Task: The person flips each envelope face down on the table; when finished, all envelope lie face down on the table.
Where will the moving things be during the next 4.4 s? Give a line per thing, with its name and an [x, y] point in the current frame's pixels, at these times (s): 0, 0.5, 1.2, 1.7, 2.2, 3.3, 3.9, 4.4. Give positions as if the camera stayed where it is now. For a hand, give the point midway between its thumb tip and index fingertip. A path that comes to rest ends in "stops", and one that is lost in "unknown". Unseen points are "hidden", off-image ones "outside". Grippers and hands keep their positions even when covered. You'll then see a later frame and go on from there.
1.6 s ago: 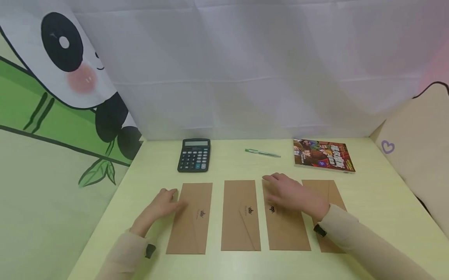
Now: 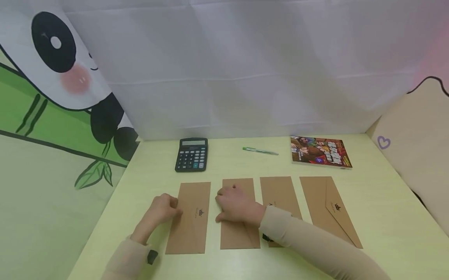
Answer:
left hand: [175, 211] [175, 207] [174, 205] [175, 208] [175, 208] [173, 204] [174, 207] [170, 202]

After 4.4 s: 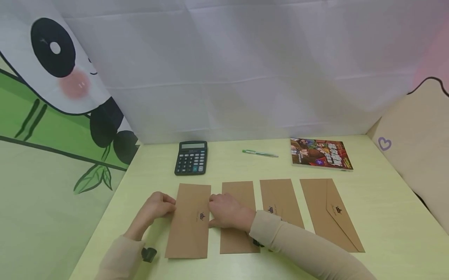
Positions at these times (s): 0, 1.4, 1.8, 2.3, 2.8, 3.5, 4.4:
left hand: [169, 206] [177, 194] [180, 195] [187, 197] [190, 198] [190, 200] [190, 202]
right hand: [205, 218] [190, 210] [189, 207] [188, 205] [186, 199] [188, 195] [196, 196]

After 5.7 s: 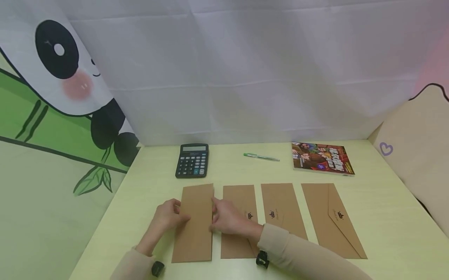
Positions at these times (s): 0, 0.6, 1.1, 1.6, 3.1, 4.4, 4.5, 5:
left hand: [179, 210] [180, 212] [179, 211] [185, 208] [211, 227] stops
right hand: [205, 212] [205, 217] [207, 221] [210, 213] [245, 210] stops

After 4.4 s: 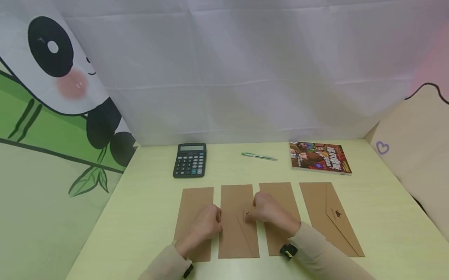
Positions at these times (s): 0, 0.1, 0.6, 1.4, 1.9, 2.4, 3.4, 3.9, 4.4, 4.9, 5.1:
brown paper envelope: [238, 220] [238, 220] [238, 221] [238, 220] [240, 218] [241, 218] [239, 216] [238, 215] [236, 214] stops
left hand: [211, 225] [211, 225] [211, 225] [213, 225] [217, 225] [226, 219] [232, 209] [231, 207] [230, 206] stops
right hand: [244, 213] [244, 213] [243, 211] [245, 207] [249, 205] [249, 206] [236, 212] [232, 215] [230, 214] stops

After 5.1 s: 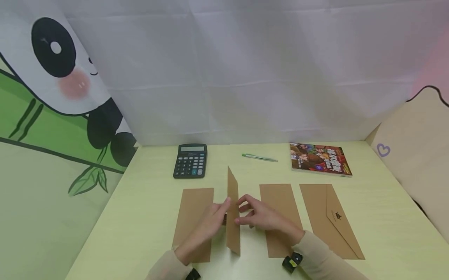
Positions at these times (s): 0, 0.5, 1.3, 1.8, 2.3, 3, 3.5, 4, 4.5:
brown paper envelope: [233, 212] [234, 212] [235, 214] [238, 216] [239, 220] stops
left hand: [227, 205] [224, 203] [217, 207] [216, 213] [216, 219] [217, 226] [220, 212] [242, 211] [256, 209]
right hand: [230, 211] [233, 210] [239, 212] [242, 215] [241, 219] [242, 221] [248, 217] [271, 210] [284, 209]

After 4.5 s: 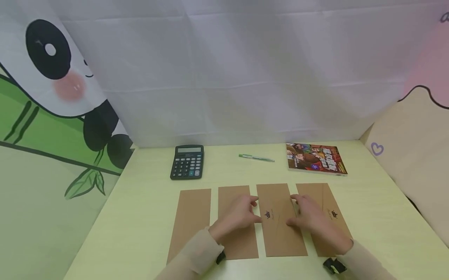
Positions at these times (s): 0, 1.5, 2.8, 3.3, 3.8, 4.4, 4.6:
left hand: [254, 209] [250, 218] [260, 218] [267, 213] [271, 208] [273, 205] [274, 203]
right hand: [281, 208] [284, 207] [291, 202] [289, 200] [284, 202] [279, 204] [277, 204]

